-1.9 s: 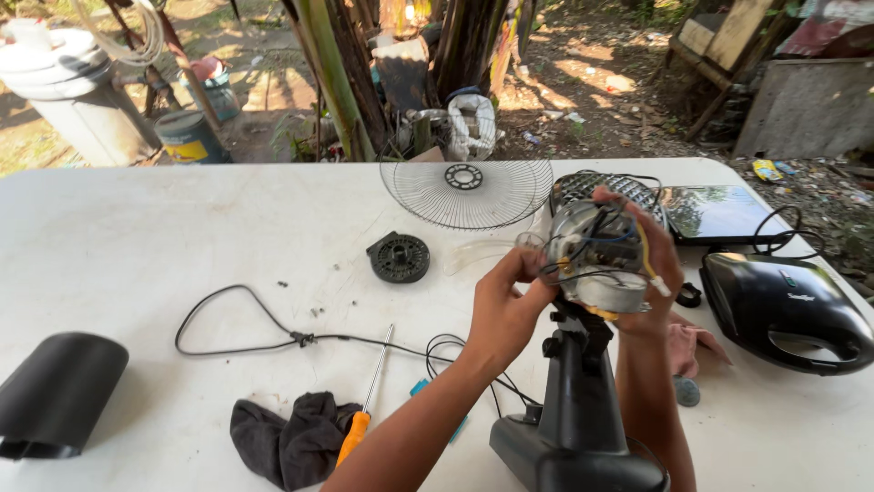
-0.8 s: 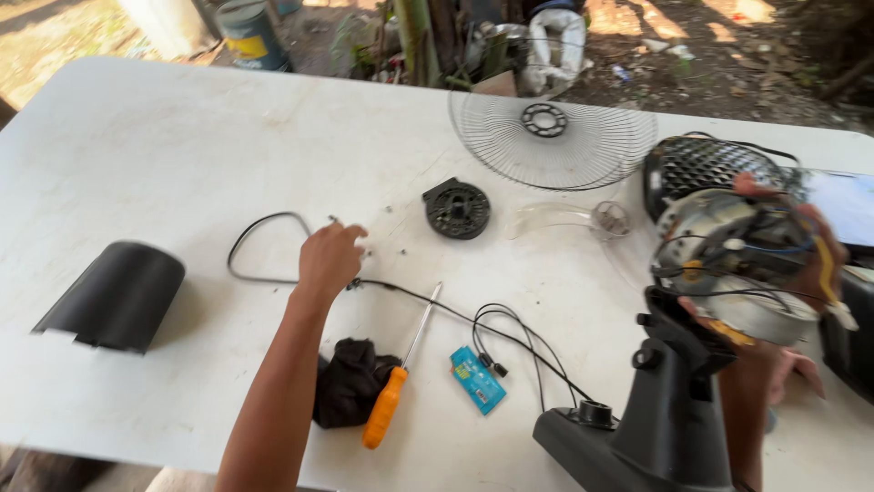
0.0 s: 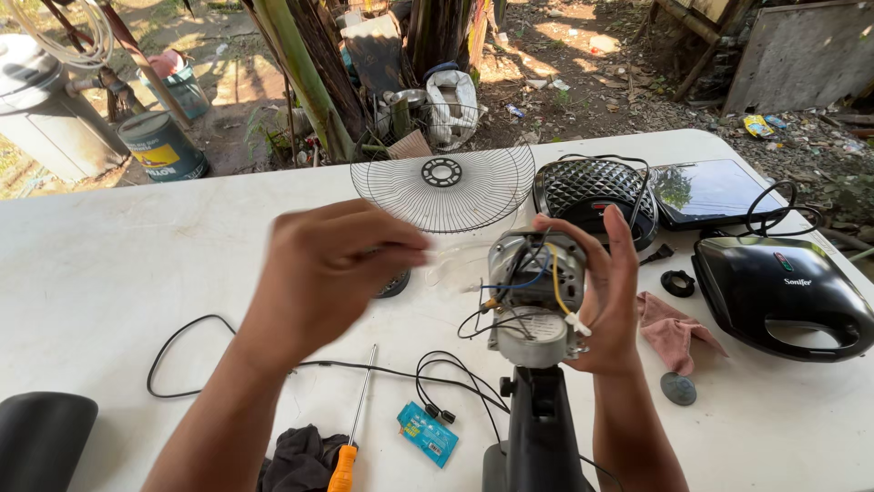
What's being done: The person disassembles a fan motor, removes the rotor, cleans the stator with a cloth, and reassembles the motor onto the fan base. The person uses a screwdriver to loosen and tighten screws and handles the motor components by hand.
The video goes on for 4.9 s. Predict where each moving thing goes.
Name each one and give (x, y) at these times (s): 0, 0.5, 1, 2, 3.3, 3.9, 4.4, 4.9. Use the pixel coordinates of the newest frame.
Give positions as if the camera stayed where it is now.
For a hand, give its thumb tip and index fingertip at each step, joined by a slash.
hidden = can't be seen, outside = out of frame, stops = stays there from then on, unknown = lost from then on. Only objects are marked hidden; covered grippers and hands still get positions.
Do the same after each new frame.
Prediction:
fan motor on black stand: (535, 303) (519, 317) (518, 295) (529, 165) outside outside (651, 96) (559, 195)
left hand: (407, 258)/(412, 247) (537, 230)/(546, 234) (549, 235)/(536, 222) (604, 209)/(556, 160) outside (306, 213)/(306, 216) (421, 330)/(415, 325) (517, 210)/(492, 169)
right hand: (529, 327)/(611, 212) (504, 333)/(634, 213) (523, 325)/(668, 191) (600, 250)/(572, 77) (709, 84)/(682, 75) (796, 40)/(798, 5) (612, 132)/(696, 60) (543, 216)/(619, 121)

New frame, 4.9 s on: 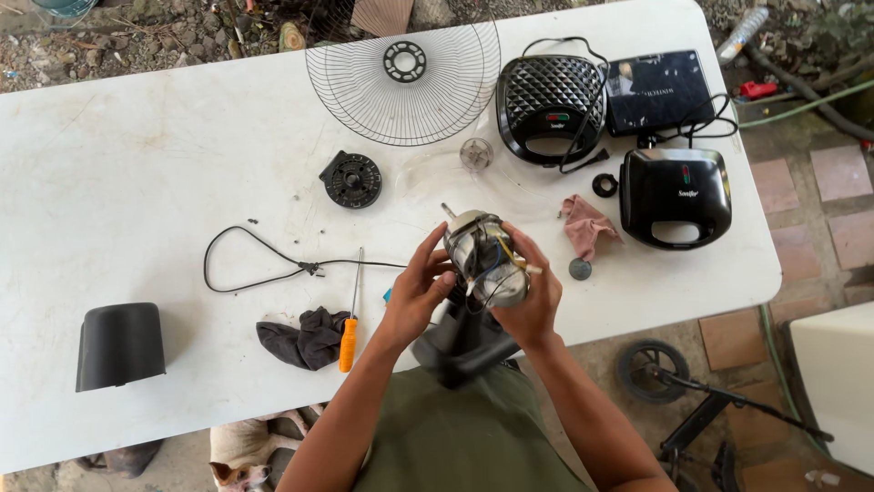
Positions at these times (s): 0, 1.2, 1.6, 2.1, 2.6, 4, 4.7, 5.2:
fan motor on black stand: (485, 267) (765, 251) (740, 258) (726, 210) (607, 167) (508, 273) (500, 282) (456, 268)
left hand: (460, 275)/(448, 224) (418, 273)/(416, 267) (573, 235)/(579, 227) (513, 242)/(511, 245) (359, 273)/(358, 264) (473, 300)/(455, 289) (461, 319)/(442, 299) (462, 313)/(433, 274)
right hand: (475, 275)/(521, 236) (793, 285)/(763, 244) (777, 274)/(752, 234) (768, 212)/(748, 178) (613, 193)/(598, 161) (500, 304)/(574, 239) (489, 304)/(514, 270) (460, 286)/(473, 242)

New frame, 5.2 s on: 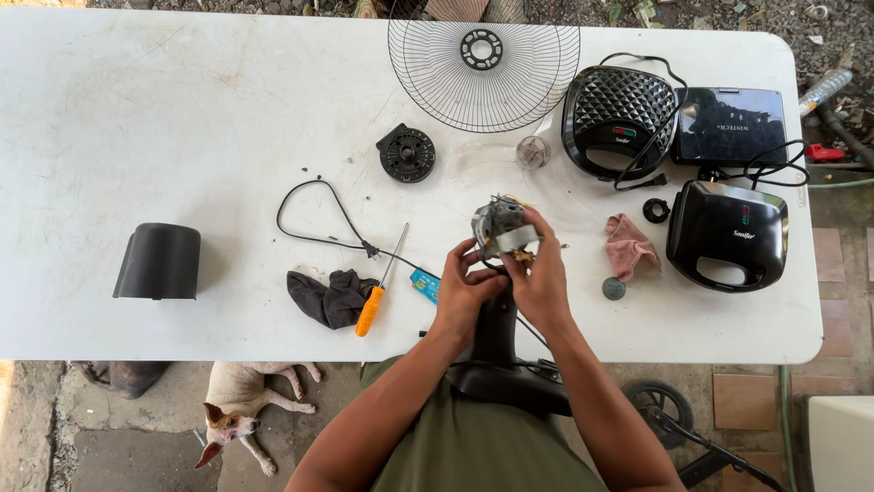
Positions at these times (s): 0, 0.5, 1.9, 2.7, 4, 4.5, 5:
orange-handled screwdriver: (378, 288) (378, 288) (378, 288) (372, 285) (456, 269) (460, 271) (479, 272)
left hand: (501, 285)/(476, 244) (485, 277)/(466, 245) (472, 272)/(468, 250) (365, 313)/(359, 298) (455, 271)/(436, 266) (462, 277)/(448, 269) (495, 301)/(489, 240)
right hand: (505, 257)/(527, 215) (535, 250)/(519, 212) (489, 253)/(495, 227) (504, 257)/(506, 238) stops

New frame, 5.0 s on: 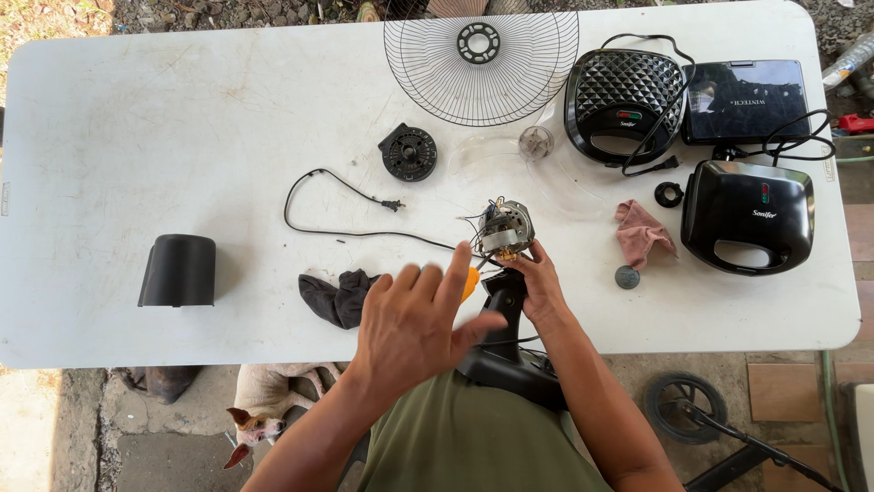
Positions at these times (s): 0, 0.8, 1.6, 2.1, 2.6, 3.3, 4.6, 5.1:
left hand: (478, 307)/(466, 247) (476, 296)/(469, 232) (470, 296)/(473, 236) (458, 296)/(498, 240) (465, 313)/(511, 263) (484, 301)/(474, 240) (493, 303)/(462, 248) (469, 304)/(464, 243)

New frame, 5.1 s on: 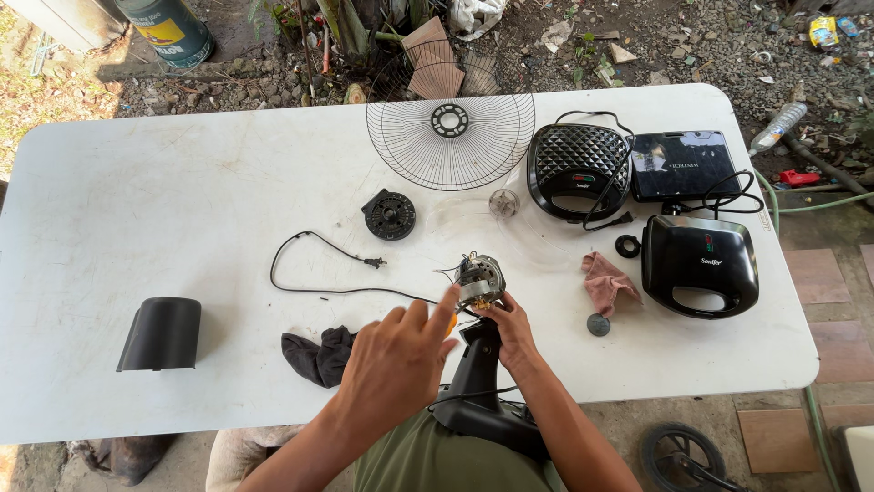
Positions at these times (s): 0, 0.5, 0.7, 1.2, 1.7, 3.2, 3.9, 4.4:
fan motor on black stand: (479, 286) (477, 286) (477, 287) (472, 288) (472, 290) (498, 312) (473, 353) (595, 324)
orange-handled screwdriver: (452, 323) (447, 335) (445, 340) (440, 353) (444, 363) (309, 342) (318, 327) (318, 327)
left hand: (450, 343)/(444, 288) (452, 345)/(442, 339) (465, 337)/(454, 326) (473, 333)/(474, 328) (486, 359)/(482, 360) (277, 327)/(253, 325) (334, 243)/(337, 241) (339, 255)/(339, 252)
right hand: (476, 309)/(482, 289) (474, 311)/(480, 288) (474, 309)/(479, 290) (474, 311)/(476, 292) (472, 312)/(474, 293) (498, 305)/(496, 292) (470, 344)/(477, 322) (574, 331)/(571, 317)

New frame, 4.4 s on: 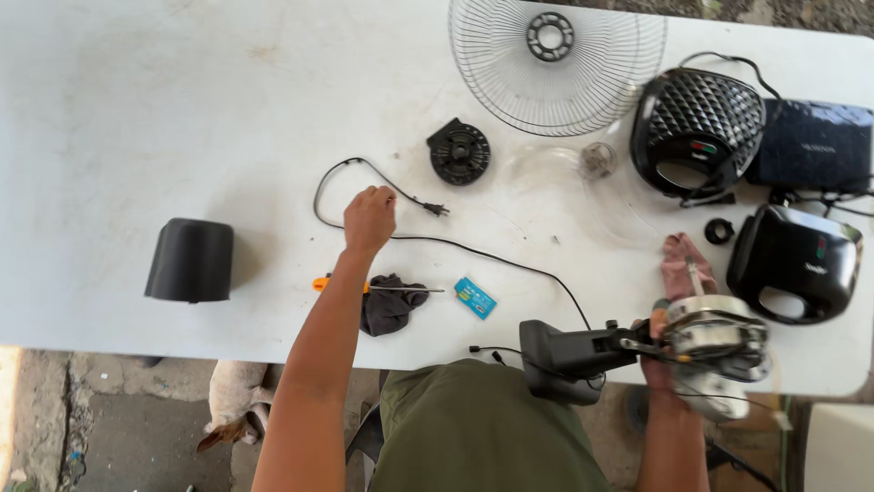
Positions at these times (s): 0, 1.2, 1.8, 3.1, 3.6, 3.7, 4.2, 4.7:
fan motor on black stand: (707, 351) (568, 316) (553, 337) (562, 328) (567, 347) (565, 357) (565, 361) (552, 354)
left hand: (393, 202)/(394, 199) (564, 314)/(574, 313) (574, 325)/(568, 299) (543, 344)/(563, 335) (561, 349)/(574, 334) (566, 350)/(581, 333) (571, 352)/(575, 337) (419, 196)/(418, 195)
right hand: (678, 353)/(675, 333) (556, 321)/(567, 293) (543, 337)/(551, 308) (530, 358)/(570, 293) (540, 356)/(581, 314) (552, 359)/(575, 314) (552, 366)/(572, 326) (554, 370)/(580, 324)

